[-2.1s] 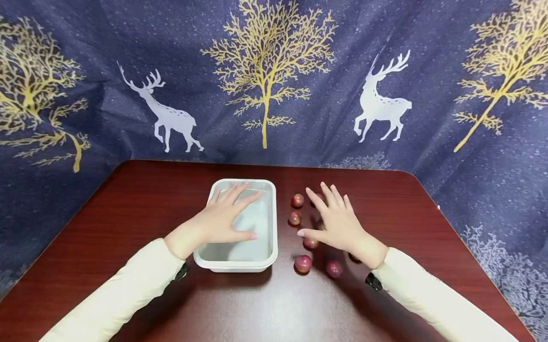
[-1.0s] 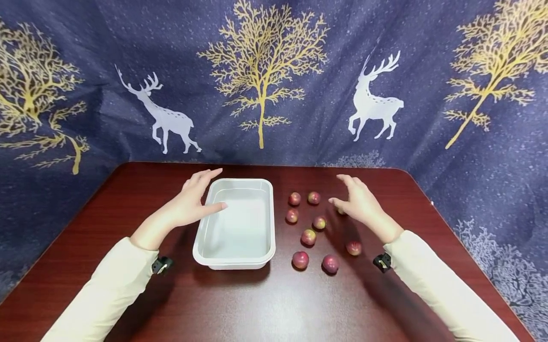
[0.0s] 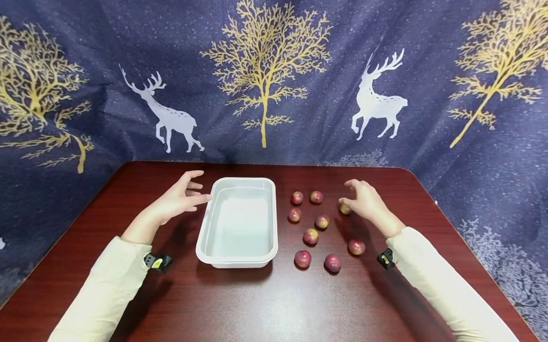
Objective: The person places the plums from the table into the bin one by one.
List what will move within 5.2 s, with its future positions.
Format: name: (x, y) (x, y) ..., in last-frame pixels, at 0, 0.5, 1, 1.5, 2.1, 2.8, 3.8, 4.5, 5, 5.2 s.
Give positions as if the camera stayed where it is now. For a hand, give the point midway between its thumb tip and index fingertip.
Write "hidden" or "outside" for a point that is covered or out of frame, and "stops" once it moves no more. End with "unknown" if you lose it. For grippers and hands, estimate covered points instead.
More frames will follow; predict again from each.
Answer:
yellow-red plum: (345, 208) (345, 208) (345, 208) (346, 206) (345, 205) (346, 202) (336, 193) (322, 191) (308, 194) (302, 195)
left hand: (204, 183) (204, 193) (206, 199) stops
right hand: (343, 192) (342, 195) (341, 199) (341, 204) (342, 205) (342, 200) (334, 190) (318, 188) (305, 190) (299, 191)

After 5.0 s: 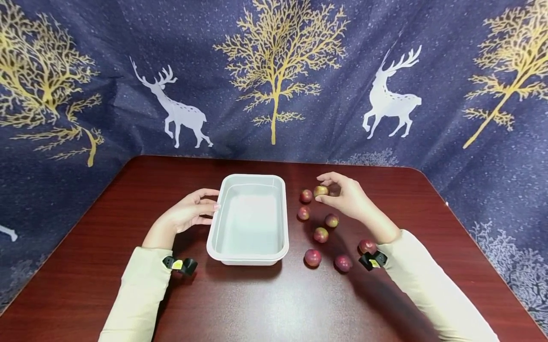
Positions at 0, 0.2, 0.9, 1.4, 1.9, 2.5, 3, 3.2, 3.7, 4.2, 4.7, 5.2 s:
yellow-red plum: (321, 193) (315, 194) (294, 200) (273, 212) (259, 217) (244, 227) (239, 237) (240, 239) (238, 252) (239, 243) (240, 249) (240, 249)
right hand: (317, 189) (311, 190) (292, 195) (271, 206) (255, 214) (238, 227) (233, 236) (234, 237) (236, 242) (234, 240) (233, 224) (253, 214)

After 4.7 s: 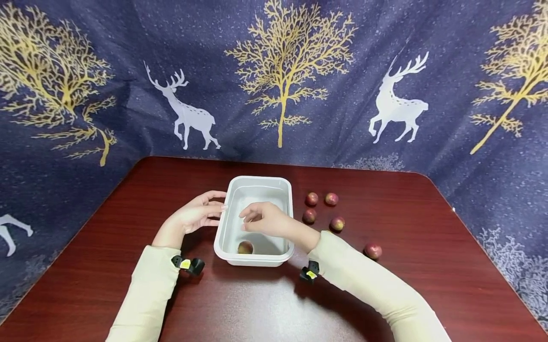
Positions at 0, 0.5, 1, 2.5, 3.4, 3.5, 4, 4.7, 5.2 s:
red plum: (318, 259) (318, 259) (318, 259) (315, 256) (316, 253) (316, 252) (317, 249) (310, 234) (288, 223)
right hand: (240, 224) (261, 215) (279, 221) (310, 264) (308, 254) (308, 252) (310, 246) (306, 229) (284, 217)

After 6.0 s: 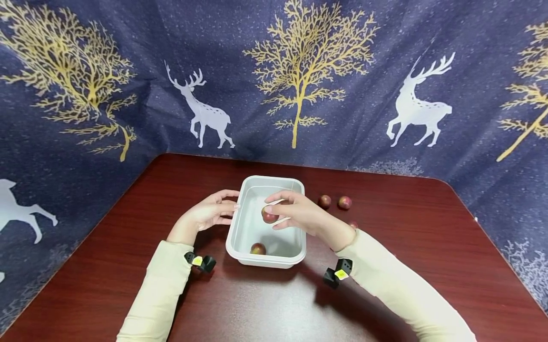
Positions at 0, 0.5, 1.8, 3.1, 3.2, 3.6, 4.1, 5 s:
red plum: (270, 214) (262, 222) (248, 240) stops
right hand: (265, 208) (256, 217) (256, 223) (285, 215) (291, 215) (313, 224) (332, 247) (352, 274)

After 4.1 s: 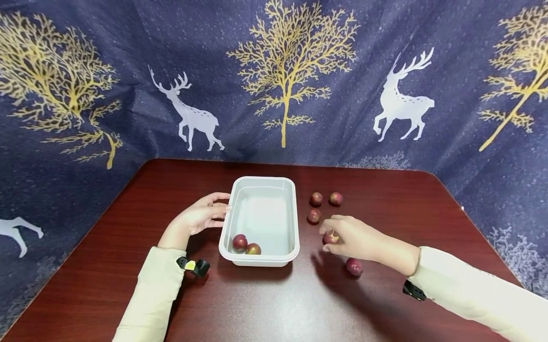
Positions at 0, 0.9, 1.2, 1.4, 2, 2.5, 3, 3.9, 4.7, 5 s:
dark red plum: (354, 267) (352, 262) (353, 262) (352, 262) (343, 267) (334, 259) (330, 246) (317, 215) (286, 202) (274, 200)
right hand: (322, 243) (344, 268) (346, 270) (345, 270) (335, 269) (327, 256) (324, 240) (313, 208) (282, 197) (269, 195)

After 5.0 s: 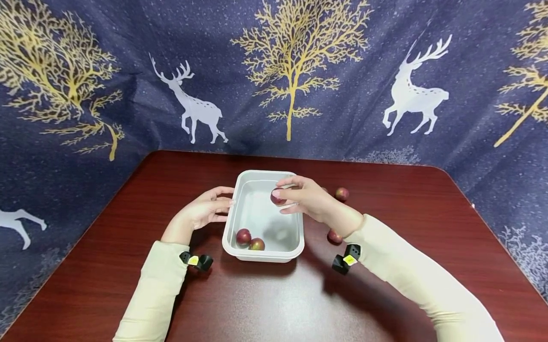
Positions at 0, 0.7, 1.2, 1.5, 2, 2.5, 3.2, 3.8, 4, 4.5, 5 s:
dark red plum: (279, 197) (262, 211) (259, 221) (259, 224) (256, 230) stops
right hand: (274, 191) (256, 208) (252, 221) (252, 225) (252, 224) (252, 221) (267, 211) (289, 201) (296, 199) (314, 199) (329, 203)

